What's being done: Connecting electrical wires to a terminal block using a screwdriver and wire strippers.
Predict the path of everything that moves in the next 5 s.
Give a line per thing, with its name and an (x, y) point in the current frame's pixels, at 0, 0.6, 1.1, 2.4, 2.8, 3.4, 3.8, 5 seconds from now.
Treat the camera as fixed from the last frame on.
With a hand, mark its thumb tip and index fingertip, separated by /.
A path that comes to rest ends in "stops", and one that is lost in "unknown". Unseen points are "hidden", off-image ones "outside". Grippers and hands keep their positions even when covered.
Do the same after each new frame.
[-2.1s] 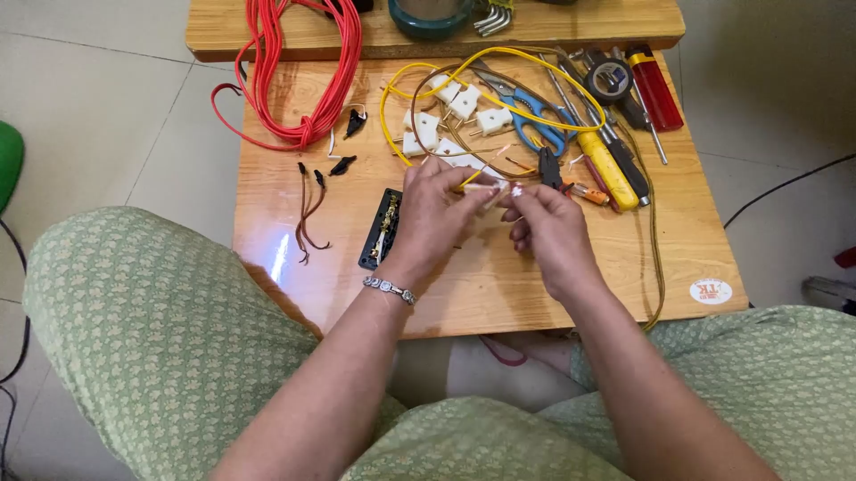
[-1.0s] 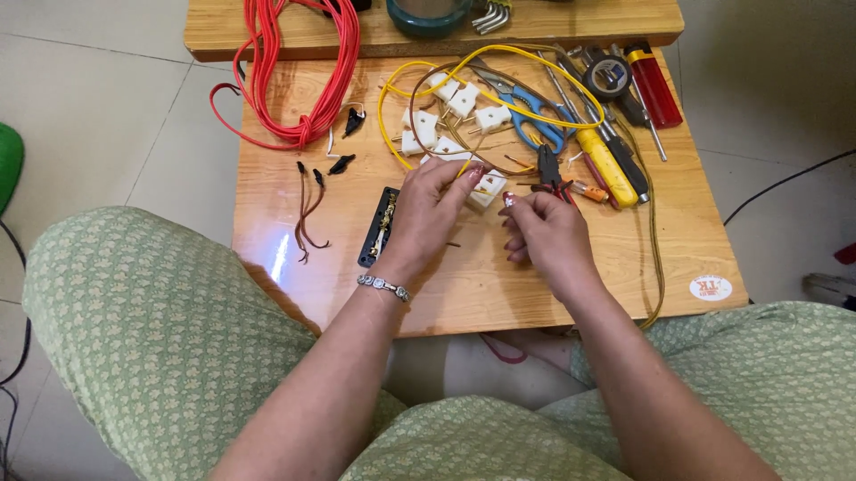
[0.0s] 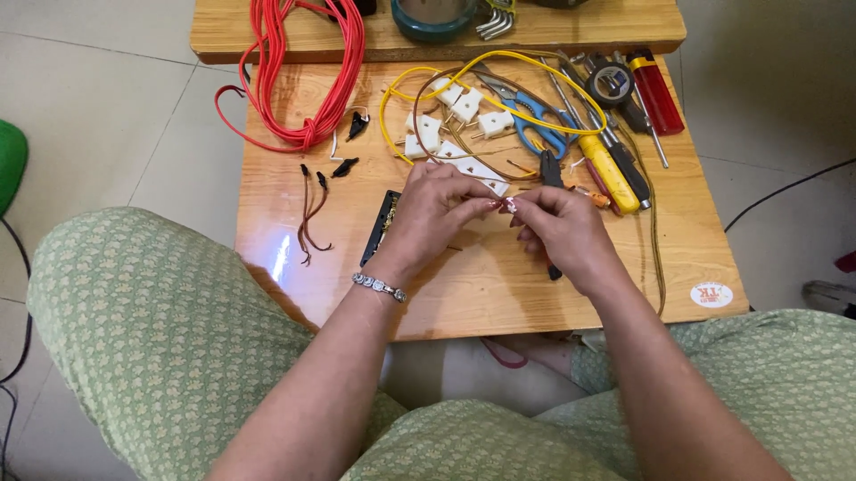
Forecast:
right hand: (517, 207)/(512, 214) (499, 210)/(513, 179) (516, 205)/(520, 212) (501, 220)/(503, 204) (512, 207)/(508, 216) (494, 218)/(502, 198) (513, 207)/(505, 207) (514, 207)/(504, 204)

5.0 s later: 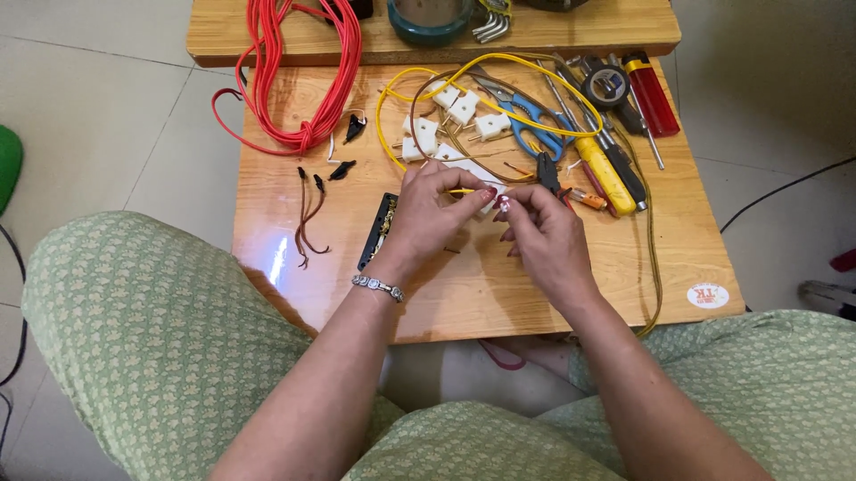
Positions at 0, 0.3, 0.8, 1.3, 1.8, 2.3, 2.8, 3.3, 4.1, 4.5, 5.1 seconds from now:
left hand: (487, 199)/(484, 191) (494, 205)/(490, 194) (485, 197)/(484, 193) (490, 198)/(487, 190) (492, 200)/(487, 195) (485, 189)/(485, 200) (485, 196)/(481, 206) (492, 213)/(489, 210) (487, 202)/(486, 200) stops
right hand: (512, 207)/(502, 204) (509, 212)/(507, 221) (501, 209)/(499, 200) (508, 206)/(499, 215) (513, 194)/(504, 209) (509, 205)/(510, 197) (514, 207)/(509, 211) (511, 206)/(518, 229) (513, 200)/(504, 222) (506, 197)/(515, 221) (509, 198)/(503, 223)

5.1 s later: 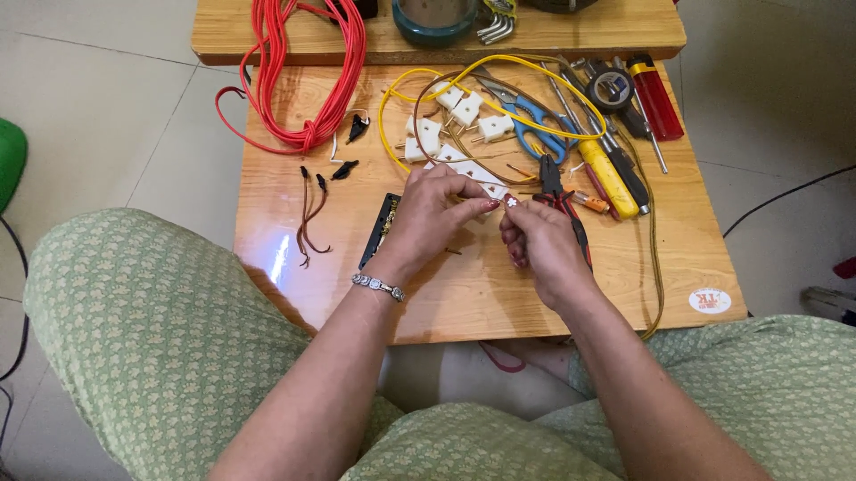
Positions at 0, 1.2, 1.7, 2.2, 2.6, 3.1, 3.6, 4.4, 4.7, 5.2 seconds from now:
left hand: (489, 206)/(486, 202) (484, 201)/(484, 199) (485, 198)/(482, 196) (491, 200)/(489, 201) (484, 180)/(480, 189) (477, 172)/(480, 190) (483, 207)/(481, 189) (473, 192)/(474, 187) stops
right hand: (512, 201)/(506, 226) (518, 209)/(508, 225) (514, 199)/(511, 208) (527, 193)/(519, 223) (492, 224)/(486, 210) (492, 222)/(499, 197) (507, 208)/(505, 205) (511, 205)/(510, 201) (521, 186)/(500, 205) (517, 201)/(517, 200)

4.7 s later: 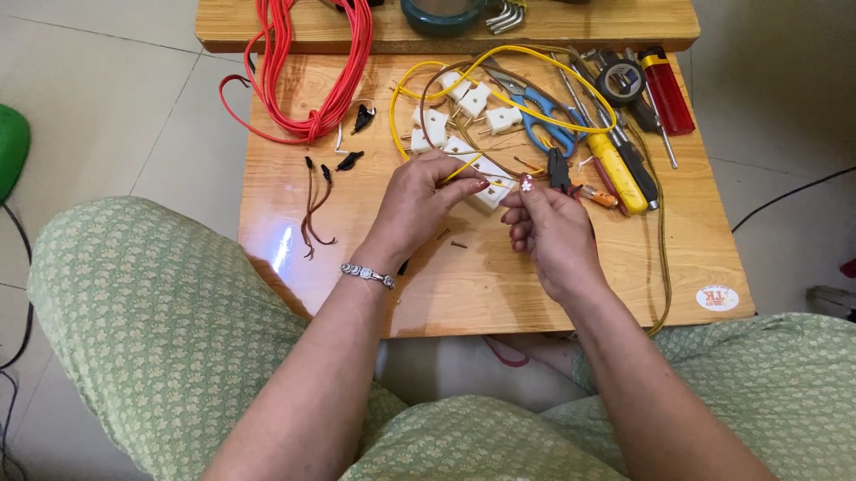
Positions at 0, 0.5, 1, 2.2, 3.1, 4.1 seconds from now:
yellow wire: (467, 71) (468, 72) (465, 74) (469, 70) (468, 72) (439, 92)
black socket terminal block with brass contacts: (403, 266) (403, 266) (403, 266) (403, 266) (403, 266) (393, 215)
left hand: (481, 185)/(481, 180) (478, 184)/(478, 179) (477, 186)/(477, 181) (479, 185)/(479, 179) (469, 187)/(468, 160) (415, 244)/(375, 197)
right hand: (529, 181)/(506, 201) (524, 196)/(524, 195) (528, 193)/(533, 208) (520, 185)/(517, 183) (509, 187)/(575, 163) (439, 218)/(436, 208)

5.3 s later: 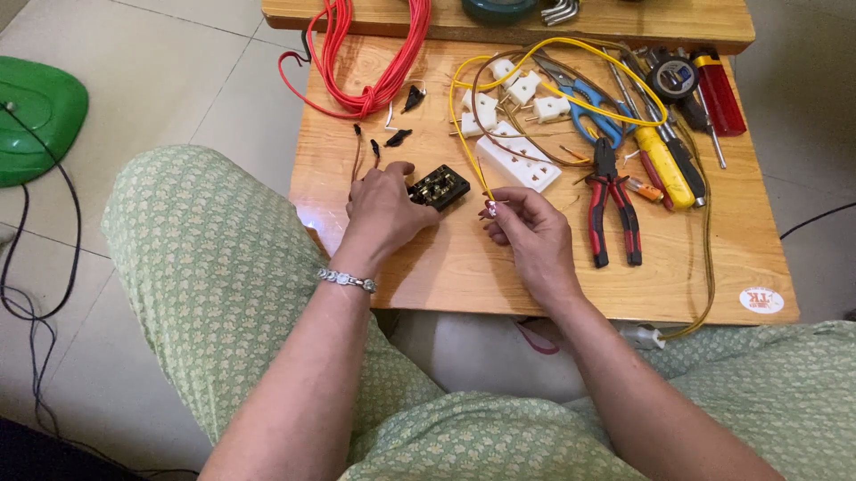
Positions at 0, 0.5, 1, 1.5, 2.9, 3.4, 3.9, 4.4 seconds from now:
black socket terminal block with brass contacts: (435, 191) (439, 153) (479, 162) (488, 171) (491, 179) (492, 196) (491, 205) (492, 212)
left hand: (433, 220)/(407, 173) (447, 185)/(422, 136) (484, 197)/(475, 114) (489, 208)/(484, 127) (492, 214)/(484, 133) (491, 230)/(479, 147) (491, 238)/(485, 177) (494, 195)/(489, 184)
right hand: (495, 205)/(493, 195) (498, 201)/(497, 192) (501, 200)/(499, 189) (501, 200)/(504, 194) (507, 198)/(508, 196) (507, 210)/(529, 184) (507, 217)/(528, 168) (505, 222)/(520, 166)

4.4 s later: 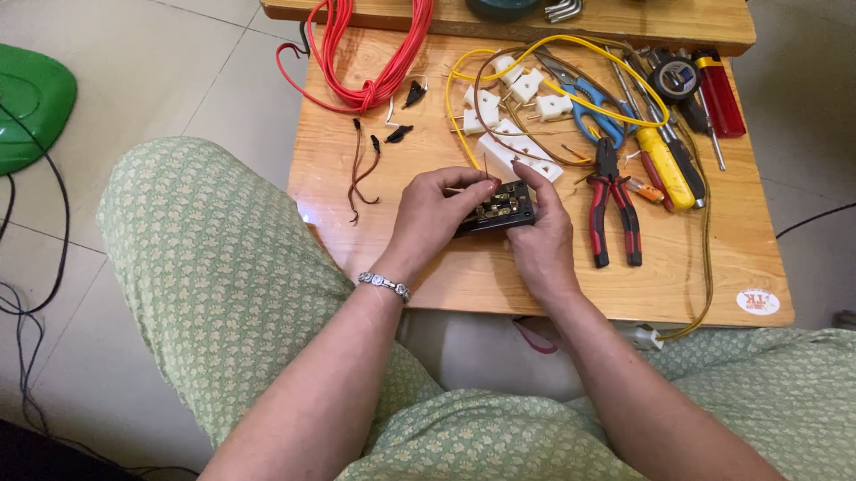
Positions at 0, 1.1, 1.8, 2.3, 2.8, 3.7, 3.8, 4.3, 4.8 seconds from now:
black socket terminal block with brass contacts: (492, 210) (471, 193) (449, 166) (445, 158) (456, 166) (463, 171) (463, 173) stops
left hand: (495, 193)/(489, 181) (450, 163)/(450, 166) (423, 141)/(434, 140) (422, 142)/(431, 142) (434, 141)/(437, 136) (449, 161)/(454, 156) (451, 159)/(457, 156) (455, 155)/(457, 162) (454, 156)/(459, 163)
right hand: (505, 220)/(520, 164) (493, 186)/(489, 188) (517, 183)/(505, 192) (541, 173)/(533, 161) (509, 174)/(508, 161) (492, 190)/(487, 179) (493, 189)/(489, 177) (492, 194)/(487, 184) (494, 199)/(488, 187)

